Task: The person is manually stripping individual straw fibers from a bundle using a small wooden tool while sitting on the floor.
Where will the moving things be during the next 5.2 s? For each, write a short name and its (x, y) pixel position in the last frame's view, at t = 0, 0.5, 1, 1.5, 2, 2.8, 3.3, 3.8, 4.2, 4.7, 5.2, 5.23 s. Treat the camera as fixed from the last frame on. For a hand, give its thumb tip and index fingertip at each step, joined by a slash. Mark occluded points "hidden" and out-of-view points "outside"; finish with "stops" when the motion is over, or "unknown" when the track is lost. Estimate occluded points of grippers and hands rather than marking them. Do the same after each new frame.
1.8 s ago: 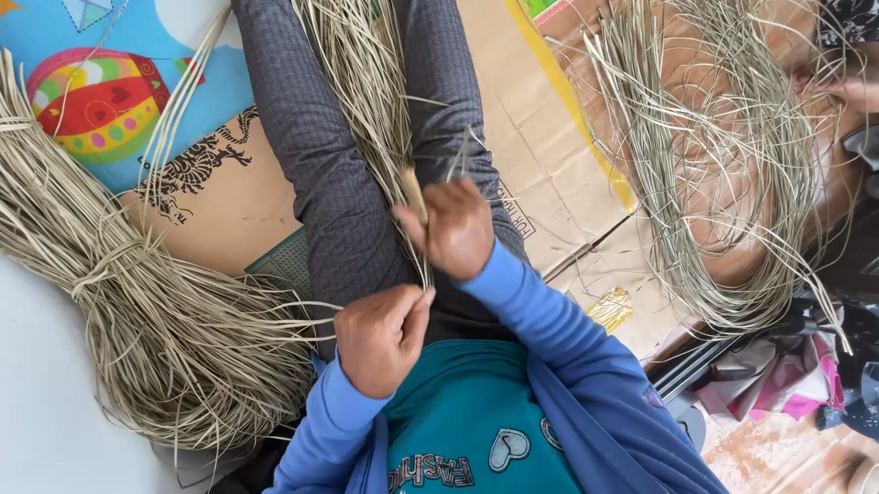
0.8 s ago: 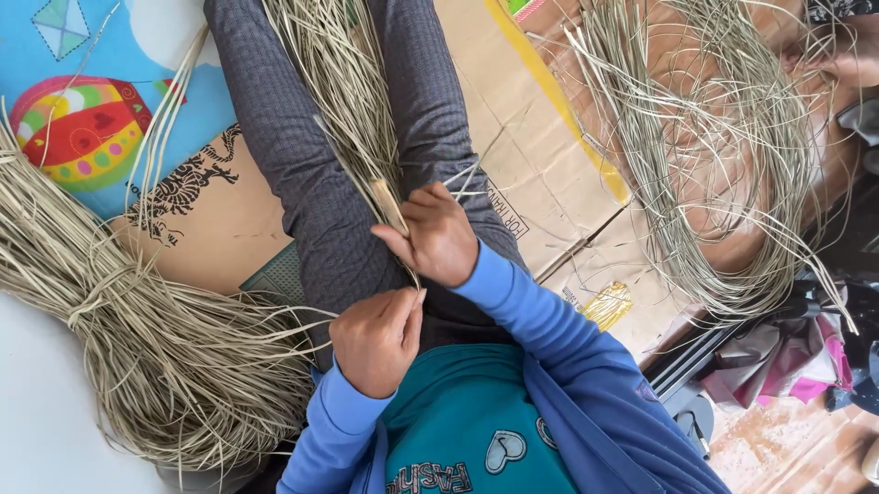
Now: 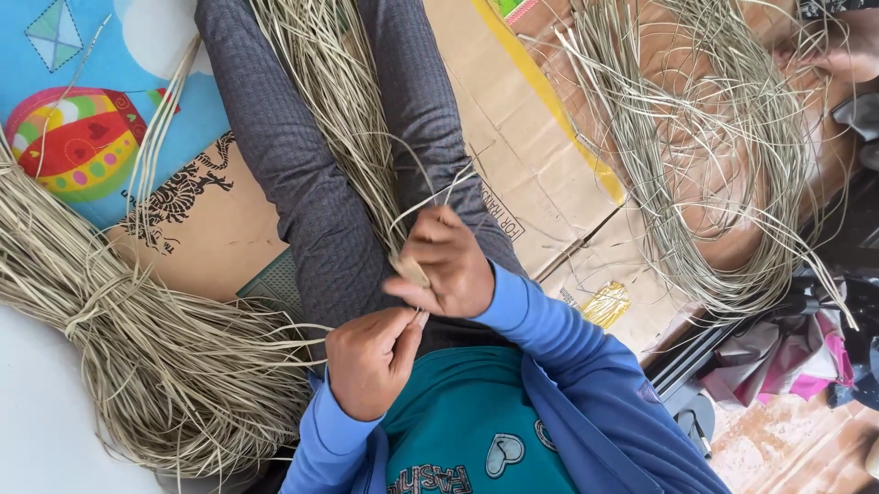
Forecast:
small flat wooden stick tool: (413, 273) (449, 250) (433, 148) (479, 235) (414, 256) (457, 107) (410, 215) (372, 193) (439, 104) (382, 230) (485, 111) (492, 118)
small bunch of long straw strands: (418, 309) (424, 315) (417, 382) (410, 296) (405, 300) (392, 273) (373, 244) (377, 256) (351, 301) (370, 276) (349, 306) (343, 296)
left hand: (418, 318)/(414, 322) (414, 327)/(413, 333) (418, 396)/(400, 409) (405, 295)/(407, 318) (403, 297)/(403, 320) (384, 275)/(380, 297) (369, 251)/(367, 269) (362, 262)/(358, 291) (344, 306)/(342, 334) (363, 276)/(364, 299) (344, 313)/(340, 320) (340, 301)/(336, 311)
right hand: (381, 286)/(399, 272) (424, 278)/(415, 276) (416, 152)/(435, 166) (453, 248)/(435, 261) (385, 280)/(412, 283) (439, 112)/(467, 138) (393, 208)/(377, 233) (343, 203)/(376, 214) (414, 103)/(440, 127) (353, 230)/(378, 261) (462, 109)/(470, 130) (469, 116)/(486, 124)

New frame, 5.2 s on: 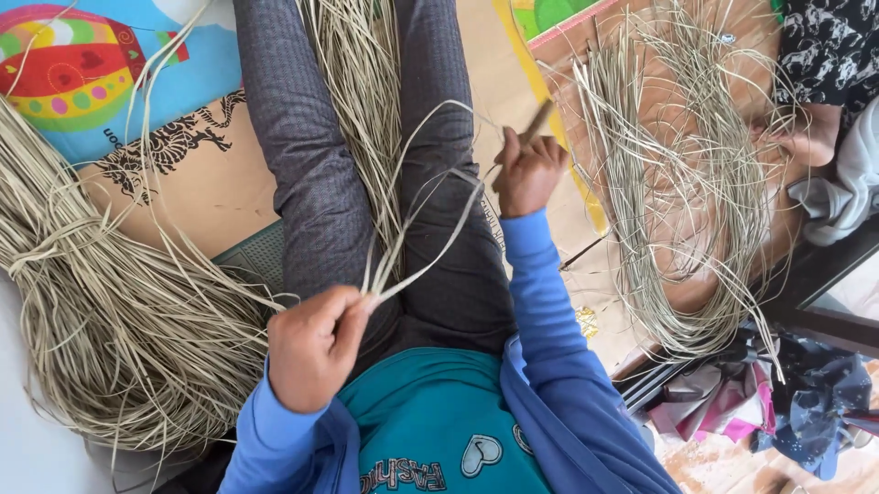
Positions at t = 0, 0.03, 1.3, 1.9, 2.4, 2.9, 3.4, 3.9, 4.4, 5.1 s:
small flat wooden stick tool: (525, 140) (530, 148) (401, 243) (454, 217) (482, 208) (417, 230) (549, 232) (466, 231) (488, 160) (470, 238)
small bunch of long straw strands: (376, 294) (371, 283) (408, 262) (397, 267) (372, 220) (423, 245) (405, 237) (423, 250) (433, 276) (435, 274)
left hand: (370, 300)/(364, 306) (368, 287)/(361, 296) (400, 263)/(394, 273) (362, 279)/(362, 285) (282, 191)/(289, 185) (434, 263)/(415, 255) (399, 239)/(397, 249) (422, 255)/(418, 261) (434, 281)/(419, 296) (440, 275)/(431, 285)
right hand: (505, 132)/(505, 153) (510, 141)/(523, 151) (415, 268)/(421, 289) (466, 221)/(465, 265) (481, 221)/(478, 248) (418, 241)/(417, 259) (544, 222)/(534, 227) (443, 227)/(431, 239) (464, 163)/(479, 181) (442, 239)/(445, 266)

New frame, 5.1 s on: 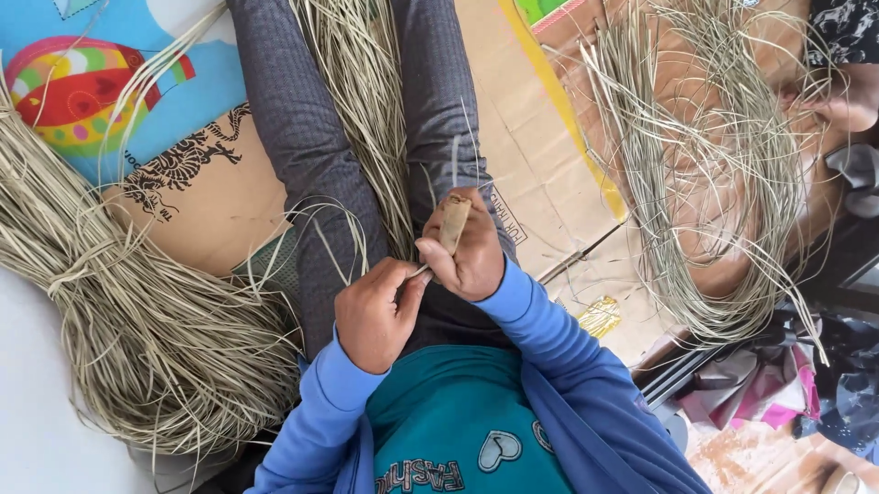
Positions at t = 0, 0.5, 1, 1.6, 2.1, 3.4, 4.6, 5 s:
small flat wooden stick tool: (450, 231) (453, 167) (553, 117) (429, 192) (467, 119) (494, 114) (500, 112) (454, 225)
small bunch of long straw strands: (420, 270) (432, 281) (396, 297) (424, 269) (410, 300) (405, 320) (419, 346) (436, 285)
left hand: (428, 270)/(420, 281) (432, 283)/(426, 304) (386, 300)/(381, 310) (425, 269)/(420, 287) (403, 308)/(402, 316) (400, 319)/(402, 337) (412, 354)/(410, 361) (426, 290)/(423, 294)
right hand: (419, 234)/(430, 261) (428, 166)/(446, 188) (543, 102)/(514, 141) (406, 206)/(431, 226) (454, 119)/(462, 146) (483, 115)/(498, 139) (487, 115)/(494, 138) (417, 249)/(425, 263)

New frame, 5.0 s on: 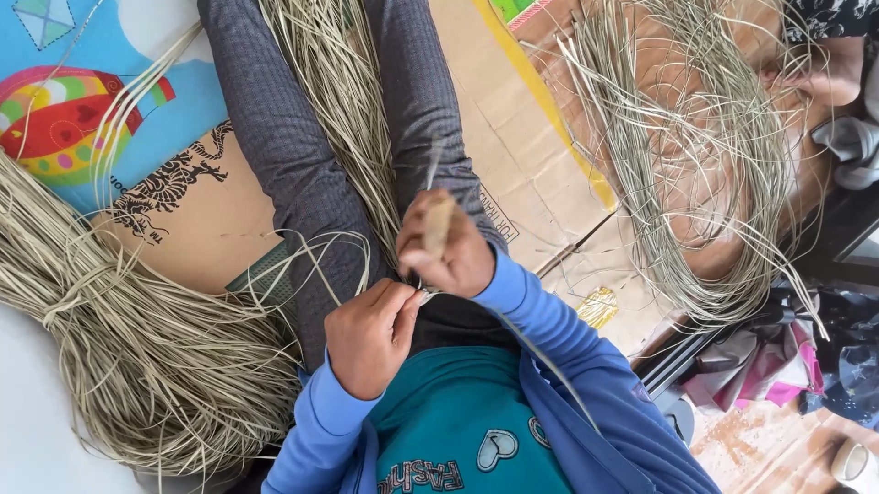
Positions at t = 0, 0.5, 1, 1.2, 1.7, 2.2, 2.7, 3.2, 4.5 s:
small flat wooden stick tool: (435, 231) (450, 134) (646, 207) (579, 288) (452, 169) (495, 237) (443, 239) (550, 126) (413, 251)
small bunch of long straw strands: (422, 291) (410, 357) (366, 261) (389, 258) (401, 313) (409, 273) (407, 264) (346, 329) (398, 259)
left hand: (413, 297)/(409, 301) (403, 361)/(400, 376) (358, 258)/(363, 270) (386, 257)/(388, 269) (397, 312)/(399, 332) (405, 277)/(403, 288) (411, 270)/(405, 270) (347, 338)/(347, 345) (388, 258)/(386, 258)
right hand: (399, 257)/(410, 270) (432, 138)/(443, 156) (674, 200)/(748, 192) (521, 278)/(506, 286) (423, 169)/(443, 184) (494, 228)/(439, 257) (408, 239)/(425, 260) (536, 116)/(522, 142) (429, 249)/(442, 293)

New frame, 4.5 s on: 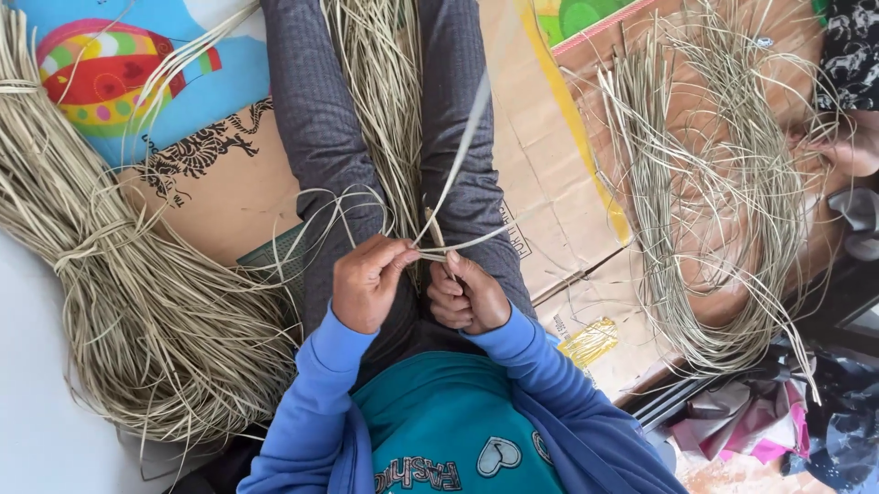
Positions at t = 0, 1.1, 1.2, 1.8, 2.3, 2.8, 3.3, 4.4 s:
small flat wooden stick tool: (441, 247) (432, 242) (430, 240) (499, 274) (447, 243) (432, 228) (528, 272) (429, 226)
small bunch of long straw strands: (426, 252) (406, 234) (415, 237) (402, 226) (408, 223) (428, 239) (400, 231) (425, 234)
left hand: (417, 250)/(416, 250) (396, 240)/(394, 232) (406, 241)/(403, 236) (389, 224)/(389, 224) (396, 224)/(401, 223) (418, 238)/(422, 235) (384, 226)/(388, 228) (411, 235)/(421, 239)
right hand: (457, 248)/(462, 292) (442, 254)/(434, 269) (439, 252)/(433, 271) (506, 263)/(506, 308) (455, 254)/(453, 282) (432, 240)/(440, 265) (537, 268)/(529, 314) (435, 234)/(445, 258)

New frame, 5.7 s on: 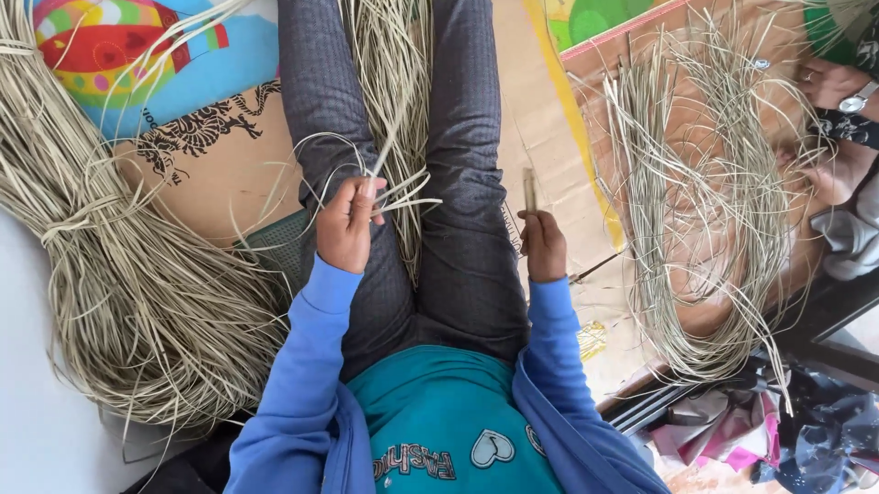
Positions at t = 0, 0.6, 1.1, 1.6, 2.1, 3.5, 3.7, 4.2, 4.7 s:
small flat wooden stick tool: (530, 206) (523, 227) (523, 227) (523, 227) (523, 227) hidden hidden hidden (543, 224)
small bunch of long straw strands: (380, 196) (440, 235) (521, 240) (391, 179) (347, 145) (395, 241) (336, 239) (472, 212) (470, 243)
left hand: (367, 183)/(387, 184) (518, 265)/(528, 240) (471, 323)/(469, 322) (297, 136)/(286, 134) (338, 131)/(346, 124) (226, 298)/(245, 274) (215, 360)/(226, 330) (402, 223)/(406, 212) (504, 247)/(514, 236)
right hand: (531, 217)/(522, 214) (452, 253)/(452, 209) (686, 249)/(689, 243) (648, 258)/(652, 256) (399, 306)/(373, 267) (561, 207)/(532, 195) (592, 209)/(566, 189) (560, 228)/(537, 202) (540, 234)/(511, 207)

